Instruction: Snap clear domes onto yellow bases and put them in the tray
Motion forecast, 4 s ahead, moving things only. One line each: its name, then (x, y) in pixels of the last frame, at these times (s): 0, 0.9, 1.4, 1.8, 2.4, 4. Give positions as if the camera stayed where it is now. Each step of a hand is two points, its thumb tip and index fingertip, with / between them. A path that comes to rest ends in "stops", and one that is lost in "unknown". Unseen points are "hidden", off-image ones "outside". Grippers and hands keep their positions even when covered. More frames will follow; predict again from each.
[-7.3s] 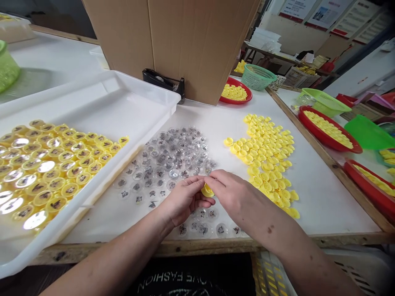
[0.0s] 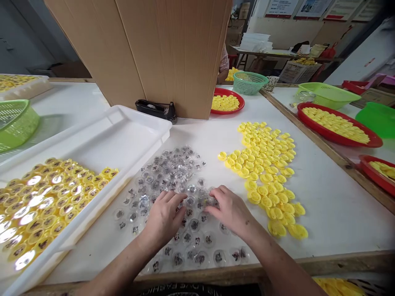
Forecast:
yellow plastic base: (222, 155) (223, 154) (196, 195) (195, 203) (195, 202) (187, 207)
clear printed dome: hidden hidden (240, 188) (239, 187) (238, 186) (189, 204)
left hand: (183, 205)/(188, 197) (223, 159)/(225, 154) (198, 200)/(198, 193) (200, 211)/(198, 201) (201, 213)/(194, 200) (184, 200)/(189, 202)
right hand: (209, 204)/(210, 198) (216, 213)/(211, 204) (240, 192)/(236, 182) (268, 180)/(258, 179) (238, 192)/(230, 180) (198, 207)/(179, 200)

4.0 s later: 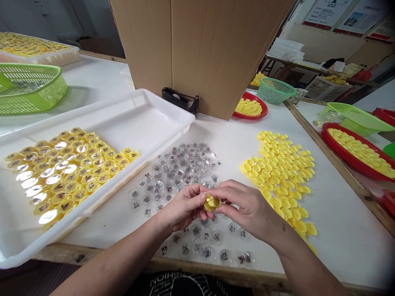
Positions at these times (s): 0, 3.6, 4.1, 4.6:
left hand: (210, 195)/(210, 198) (129, 151)/(140, 152) (134, 147)/(143, 144) (166, 171)/(169, 169)

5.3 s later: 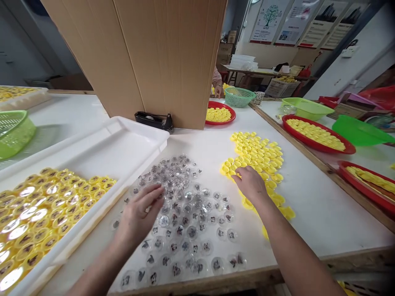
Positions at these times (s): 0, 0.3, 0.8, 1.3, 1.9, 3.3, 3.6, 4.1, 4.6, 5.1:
yellow plastic base: hidden (230, 174) (215, 191) (215, 191) (215, 191) (215, 191) (215, 191) (215, 191) (206, 209) (192, 209)
clear printed dome: hidden (187, 197) (196, 202) (213, 211) (225, 207) (229, 214) (236, 206) (239, 204) (208, 207) (194, 208)
left hand: (162, 201)/(167, 191) (183, 211)/(188, 201) (192, 214)/(190, 191) (218, 224)/(216, 193) (223, 216)/(232, 203) (227, 226)/(230, 192) (221, 204)/(225, 182) (216, 197)/(217, 192) (208, 219)/(207, 211) (200, 220)/(196, 198)
right hand: (236, 175)/(236, 176) (231, 176)/(233, 176) (203, 202)/(200, 197) (219, 208)/(212, 200) (231, 206)/(226, 198) (235, 213)/(225, 206) (243, 206)/(235, 199) (246, 207)/(239, 197) (211, 216)/(206, 201) (204, 213)/(188, 208)

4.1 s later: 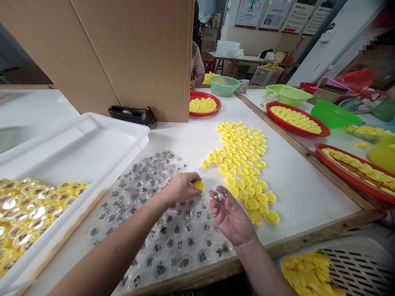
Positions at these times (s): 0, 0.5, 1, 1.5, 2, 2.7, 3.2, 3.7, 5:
yellow plastic base: (199, 185) (187, 204) (171, 207) (175, 205) (179, 202) (177, 201) (182, 203) (142, 194) hidden
clear printed dome: (220, 197) (187, 203) (173, 205) (177, 203) (181, 201) (177, 199) (182, 201) (142, 192) hidden
left hand: (199, 191)/(201, 185) (189, 215)/(188, 206) (180, 217)/(177, 195) (182, 214)/(178, 202) (180, 209)/(184, 200) (181, 208)/(180, 198) (184, 212)/(186, 204) (142, 198)/(150, 186) (77, 170)/(78, 159)
right hand: (226, 198)/(220, 189) (190, 212)/(183, 198) (183, 210)/(165, 207) (184, 208)/(176, 200) (185, 205)/(176, 196) (183, 205)/(181, 194) (184, 207)/(186, 202) (161, 198)/(164, 188) (222, 174)/(220, 178)

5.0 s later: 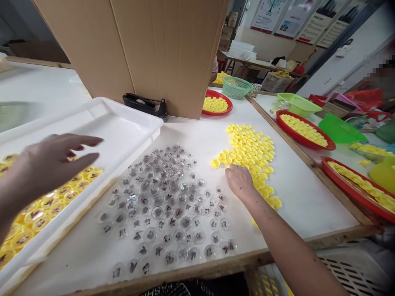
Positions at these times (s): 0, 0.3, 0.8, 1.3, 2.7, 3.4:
yellow plastic base: hidden hidden (239, 182) (227, 185) (226, 188) (224, 188)
clear printed dome: hidden hidden hidden hidden (216, 195) (242, 201)
left hand: (97, 154)/(95, 143) (200, 200)/(204, 195) (210, 206)/(213, 201) (207, 206)/(211, 201) (205, 202)/(205, 204) (223, 194)/(224, 184)
right hand: (231, 175)/(229, 178) (239, 172)/(237, 175) (246, 180)/(244, 183) (230, 186)/(230, 184) (218, 201)/(214, 200) (243, 196)/(241, 197)

